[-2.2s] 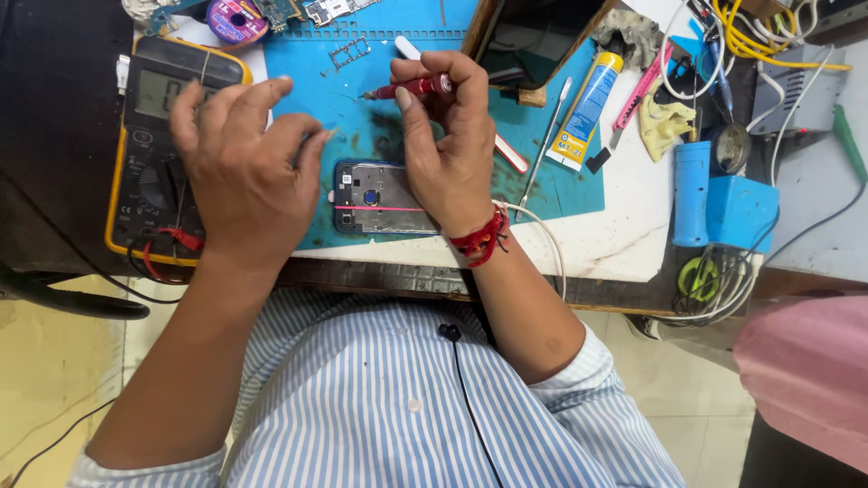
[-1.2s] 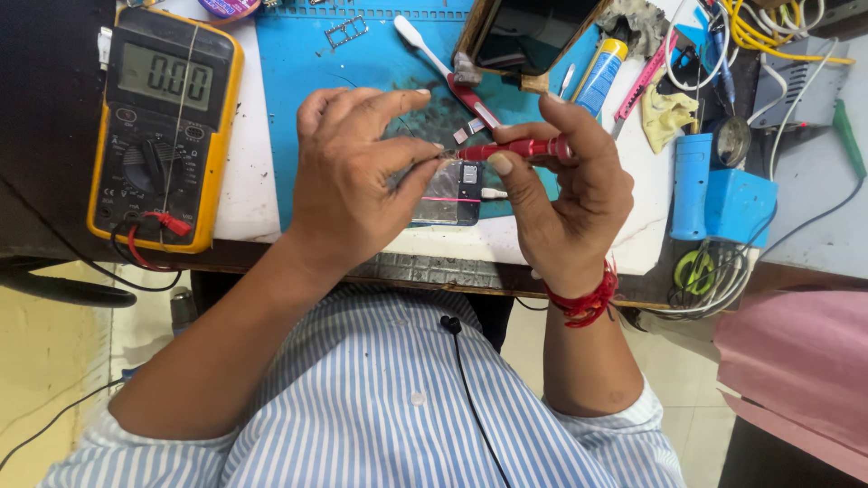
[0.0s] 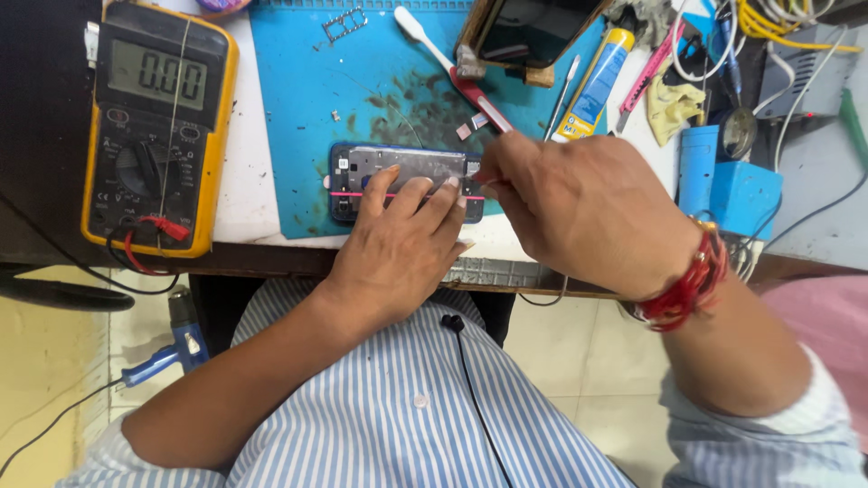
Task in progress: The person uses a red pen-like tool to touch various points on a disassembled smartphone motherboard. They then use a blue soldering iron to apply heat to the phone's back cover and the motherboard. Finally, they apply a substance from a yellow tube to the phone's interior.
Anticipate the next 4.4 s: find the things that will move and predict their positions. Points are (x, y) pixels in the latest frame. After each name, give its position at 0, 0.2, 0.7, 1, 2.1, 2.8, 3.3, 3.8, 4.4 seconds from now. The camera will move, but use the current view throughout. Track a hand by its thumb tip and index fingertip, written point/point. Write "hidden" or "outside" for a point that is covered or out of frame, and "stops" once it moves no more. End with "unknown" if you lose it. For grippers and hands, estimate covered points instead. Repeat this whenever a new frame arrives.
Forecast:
red precision screwdriver: (488, 175) (498, 173) (494, 172) (489, 171) (382, 12) (453, 78) (465, 89) (449, 99) (426, 112)
left hand: (463, 248)/(461, 198) (461, 250)/(459, 198) (461, 250)/(460, 197) (460, 251)/(460, 197) (426, 251)/(416, 206) (358, 124)/(356, 111) (360, 116)/(359, 100) (371, 129)/(361, 122) (368, 143)/(353, 121)
right hand: (489, 179)/(530, 175) (492, 175)/(521, 162) (492, 177)/(535, 172) (488, 175)/(524, 164) (382, 12)/outside (479, 74)/(498, 37) (481, 90)/(505, 58) (465, 101)/(488, 65) (422, 123)/(452, 56)

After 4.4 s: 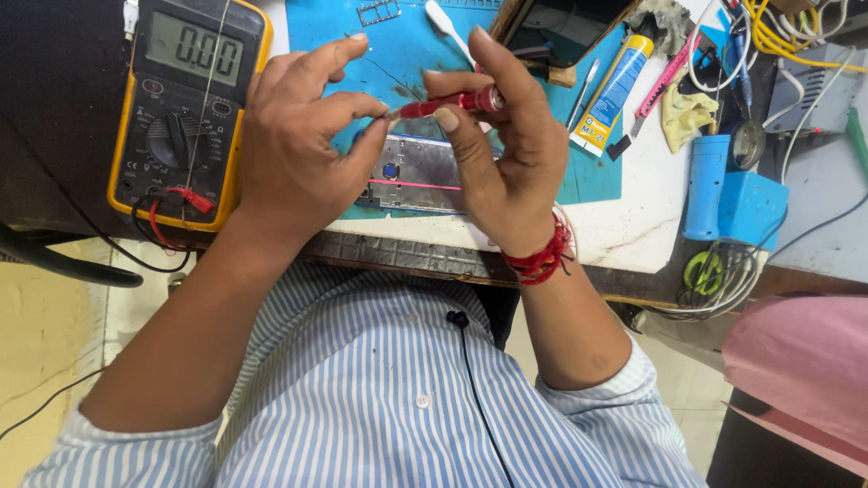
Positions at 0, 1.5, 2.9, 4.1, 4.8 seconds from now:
red precision screwdriver: (449, 103) (417, 169) (418, 78) (442, 130) (440, 143)
left hand: (386, 133)/(374, 110) (418, 215)/(384, 105) (352, 156)/(326, 112) (378, 160)/(366, 137) (378, 162)/(370, 149)
right hand: (444, 114)/(480, 49) (416, 179)/(454, 169) (421, 88)/(442, 53) (455, 138)/(479, 100) (444, 155)/(470, 120)

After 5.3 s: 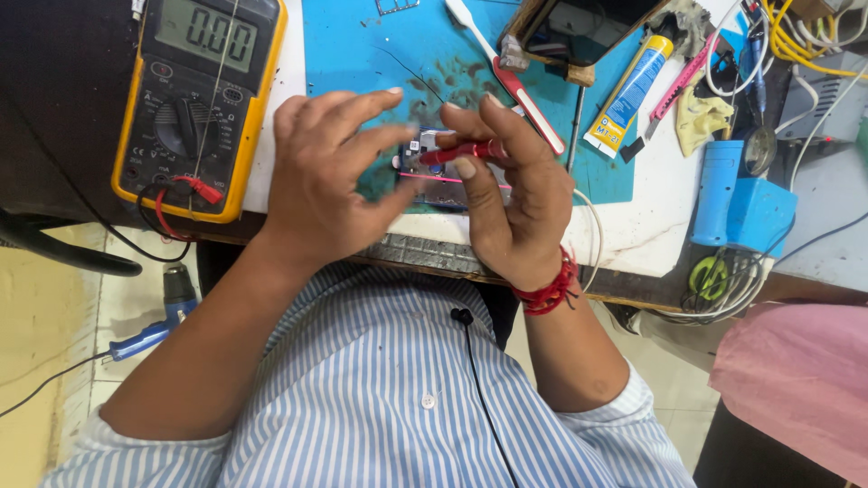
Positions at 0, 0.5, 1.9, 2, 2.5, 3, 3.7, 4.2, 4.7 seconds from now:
red precision screwdriver: (461, 152) (436, 181) hidden hidden (639, 131) (666, 70) (632, 80) (665, 128) (546, 125)
disassembled smartphone with pink band: (465, 172) (474, 166) (469, 152) (471, 148) (478, 177) stops
left hand: (420, 182)/(405, 133) (435, 212)/(415, 93) (414, 202)/(415, 95) (412, 203)/(414, 98) (468, 185)/(469, 82) (555, 78)/outside (528, 295)/(539, 223) outside/(609, 400) outside/(597, 435)
right hand: (463, 164)/(487, 113) (435, 186)/(420, 149) (437, 201)/(440, 183) (434, 200)/(440, 183) (669, 111)/(644, 99) (628, 85)/(666, 14) (559, 60)/(674, 17) (619, 92)/(674, 73) (556, 120)/(541, 81)

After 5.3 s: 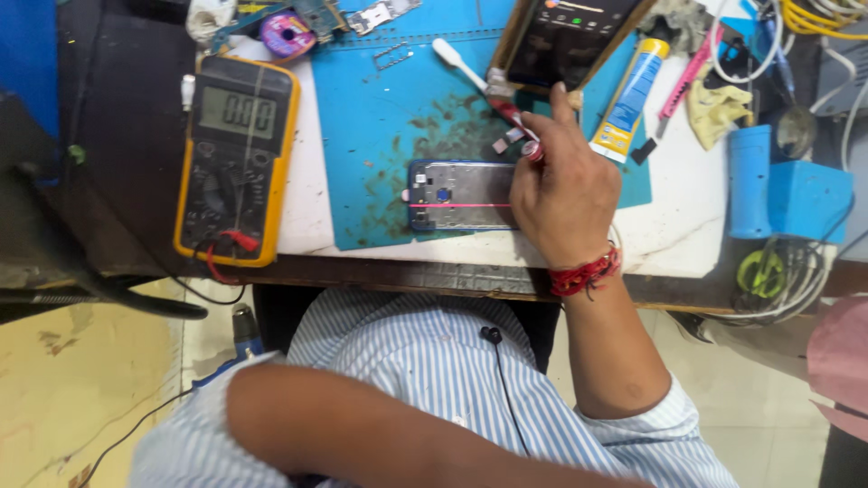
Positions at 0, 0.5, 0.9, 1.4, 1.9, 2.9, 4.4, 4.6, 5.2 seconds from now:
red precision screwdriver: (533, 152) (529, 152) (510, 162) (497, 135) (462, 193) (538, 82) (416, 159) (427, 159) (448, 159)
left hand: (435, 423)/(533, 434) (328, 228)/(318, 192) (309, 206)/(279, 161) (315, 206)/(283, 160) (323, 173)/(291, 126) (353, 173)/(349, 153) (368, 174)/(361, 160) (382, 174)/(375, 161) (388, 180)/(381, 166)
right hand: (536, 150)/(525, 117) (532, 149)/(523, 114) (515, 159)/(499, 128) (506, 129)/(489, 89) (451, 185)/(443, 155) (522, 78)/(532, 65) (422, 170)/(439, 145) (438, 168)/(456, 143) (457, 169)/(479, 142)

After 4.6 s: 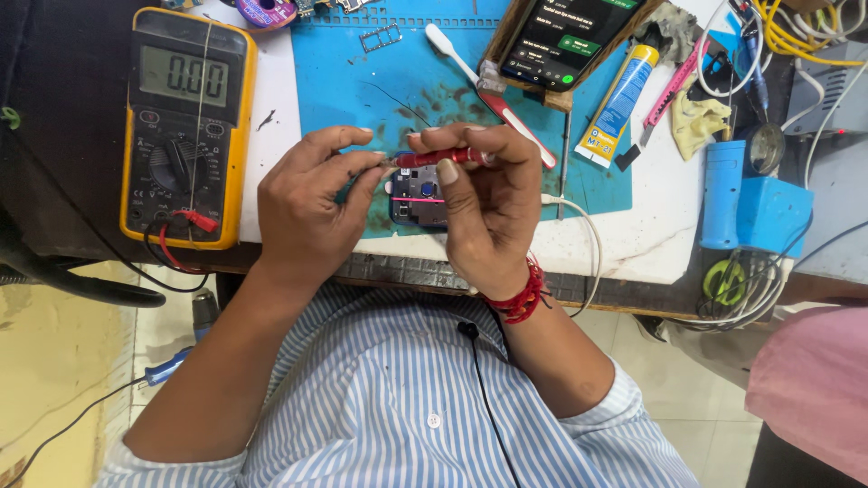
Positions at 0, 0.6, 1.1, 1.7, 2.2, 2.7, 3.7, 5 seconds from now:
red precision screwdriver: (435, 159) (457, 161) (453, 158) (431, 167) (424, 171) (436, 162) hidden (661, 212)
disassembled smartphone with pink band: (458, 191) (458, 191) (458, 191) (453, 193) (452, 194) (432, 196) (417, 196) (466, 193)
left hand: (381, 169)/(376, 154) (387, 175)/(381, 160) (389, 178)/(381, 165) (425, 241)/(390, 114) (428, 242)/(387, 116) (429, 241)/(391, 116) (430, 241)/(393, 121) (435, 242)/(408, 125)
right hand: (445, 168)/(468, 145) (464, 171)/(492, 146) (456, 164)/(488, 139) (431, 169)/(426, 125) (424, 176)/(411, 135) (418, 172)/(447, 150) (417, 164)/(455, 163) (661, 204)/(639, 195)

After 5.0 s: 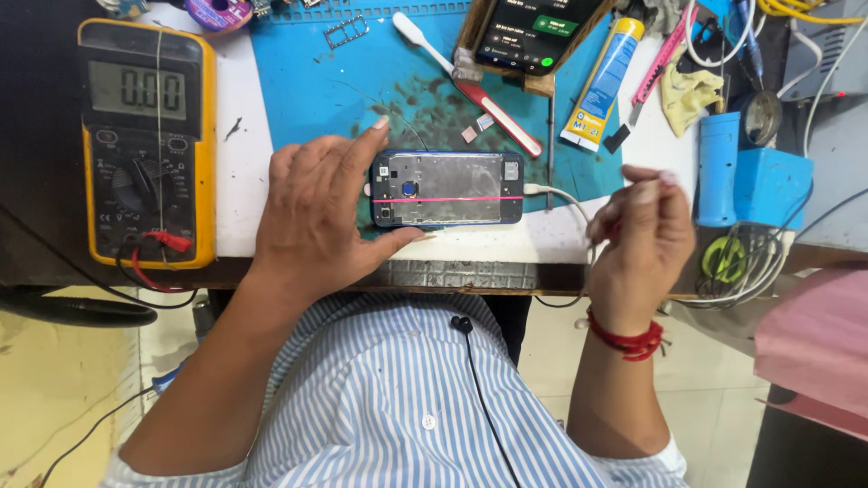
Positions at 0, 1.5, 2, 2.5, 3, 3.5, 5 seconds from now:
red precision screwdriver: (651, 192) (485, 132) (473, 134) (460, 119) (470, 121) (537, 51) (510, 83)
right hand: (649, 185)/(627, 177) (472, 137)/(485, 126) (463, 142)/(478, 130) (453, 131)/(469, 122) (460, 129)/(475, 112) (519, 56)/(539, 45) (493, 79)/(509, 79)

